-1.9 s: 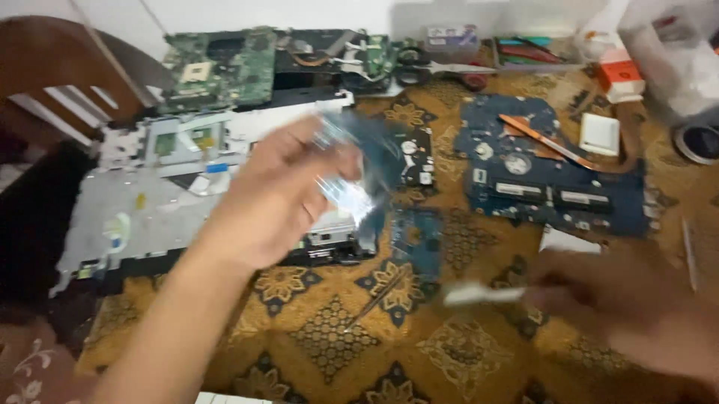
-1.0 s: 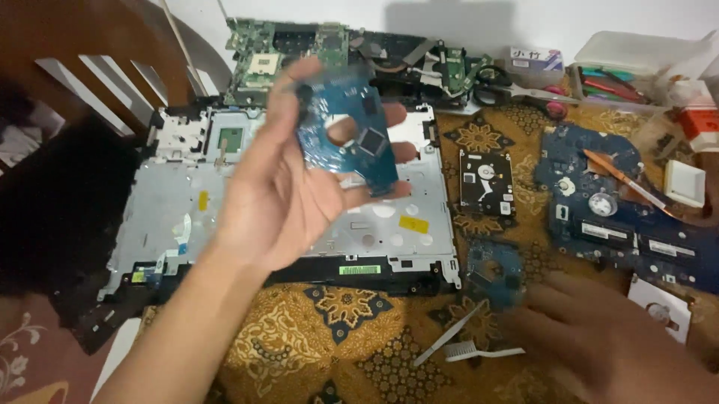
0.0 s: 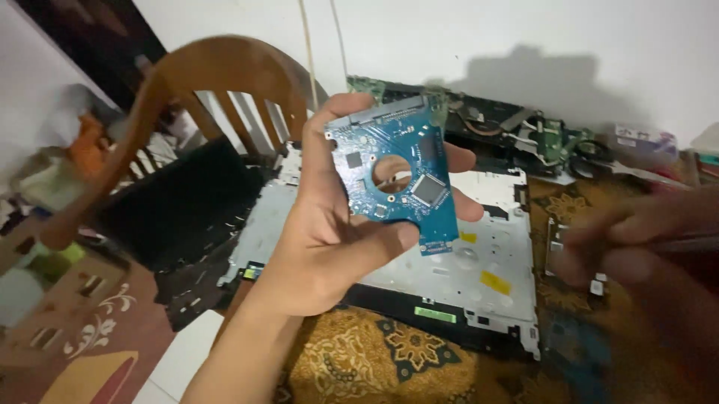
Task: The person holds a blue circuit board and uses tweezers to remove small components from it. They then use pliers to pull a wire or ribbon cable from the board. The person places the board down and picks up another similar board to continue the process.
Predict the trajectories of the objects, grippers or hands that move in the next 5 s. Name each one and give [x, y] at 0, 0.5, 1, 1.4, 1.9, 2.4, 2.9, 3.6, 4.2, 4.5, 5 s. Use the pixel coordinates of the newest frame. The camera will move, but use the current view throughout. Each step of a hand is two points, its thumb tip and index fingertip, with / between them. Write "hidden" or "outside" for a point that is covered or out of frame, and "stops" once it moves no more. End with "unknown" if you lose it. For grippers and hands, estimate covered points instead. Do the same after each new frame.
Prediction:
blue circuit board with round hole: [400, 173] [392, 191] [400, 183] stops
metal tweezers: [676, 244] [630, 257] [577, 271] [577, 266] [575, 261] [572, 253] [564, 245] stops
left hand: [417, 227]/[375, 109] [408, 253]/[368, 123] [418, 240]/[378, 115] [419, 242]/[379, 117] [420, 238]/[379, 118] [421, 234]/[379, 117] [423, 233]/[377, 115] [419, 233]/[369, 121] stops
right hand: [627, 259]/[627, 225] [540, 312]/[508, 296] [491, 268]/[498, 253] [489, 269]/[502, 246] [485, 261]/[493, 246] [489, 255]/[493, 238] [490, 253]/[495, 232] [482, 243]/[468, 245] stops

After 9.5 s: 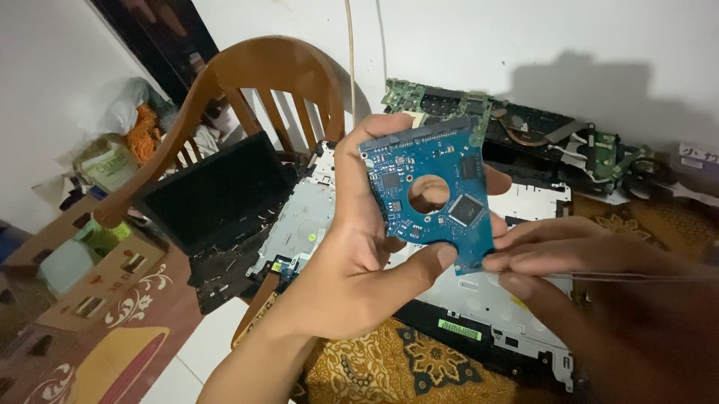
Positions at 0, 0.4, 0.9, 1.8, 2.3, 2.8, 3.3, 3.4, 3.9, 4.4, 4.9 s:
blue circuit board with round hole: [433, 193] [433, 194] [434, 193] [442, 190] [442, 187] [446, 187] [452, 188] [451, 187] [448, 184] [454, 187] [452, 190]
metal tweezers: [609, 276] [612, 276] [607, 271] [594, 254] [589, 246] [589, 249] [588, 252] [584, 252] [576, 262] [555, 267] [557, 268]
left hand: [456, 247]/[412, 123] [455, 245]/[418, 131] [455, 243]/[420, 126] [461, 239]/[428, 132] [457, 232]/[430, 130] [465, 231]/[432, 132] [469, 229]/[438, 129] [466, 229]/[436, 129] [464, 230]/[435, 129] [462, 227]/[444, 128] [458, 222]/[444, 131]
right hand: [511, 259]/[497, 263] [511, 261]/[499, 267] [508, 262]/[492, 263] [509, 261]/[530, 302] [502, 250]/[540, 314] [507, 250]/[544, 323] [508, 253]/[506, 265] [508, 257]/[502, 249] [505, 268]/[490, 251] [492, 279]/[476, 270] [491, 288]/[482, 280]

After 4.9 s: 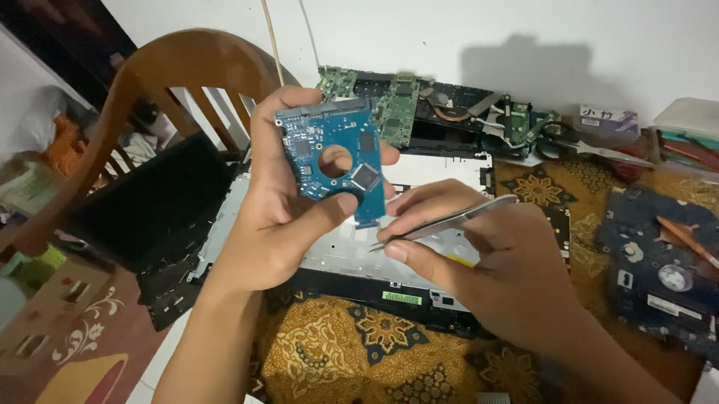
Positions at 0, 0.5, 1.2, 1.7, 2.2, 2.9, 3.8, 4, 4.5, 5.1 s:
blue circuit board with round hole: [339, 162] [340, 163] [360, 160] outside [408, 29] [424, 27] [447, 41] [441, 34] [437, 26] [442, 18]
metal tweezers: [445, 222] [445, 217] [461, 205] [589, 79] [568, 88] [570, 76] [569, 88] [574, 76] [569, 78] [576, 81]
left hand: [352, 192]/[320, 105] [320, 178]/[333, 104] [316, 128]/[378, 89] outside outside outside outside outside outside outside
right hand: [392, 249]/[385, 243] [399, 241]/[384, 232] [411, 228]/[398, 220] [486, 108]/[521, 71] [485, 93]/[490, 84] [498, 98]/[509, 81] [507, 103]/[514, 92] [500, 101]/[518, 77] [503, 106]/[516, 80] [506, 103]/[513, 87]

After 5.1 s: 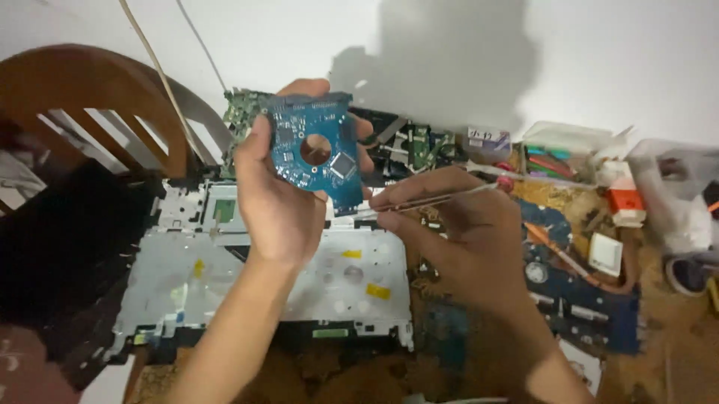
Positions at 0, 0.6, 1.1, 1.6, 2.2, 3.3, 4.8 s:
left hand: [263, 119]/[328, 93] [257, 115]/[322, 86] [254, 116]/[324, 88] [252, 118]/[328, 93] [258, 129]/[332, 92] [259, 122]/[336, 91] [246, 119]/[324, 88]

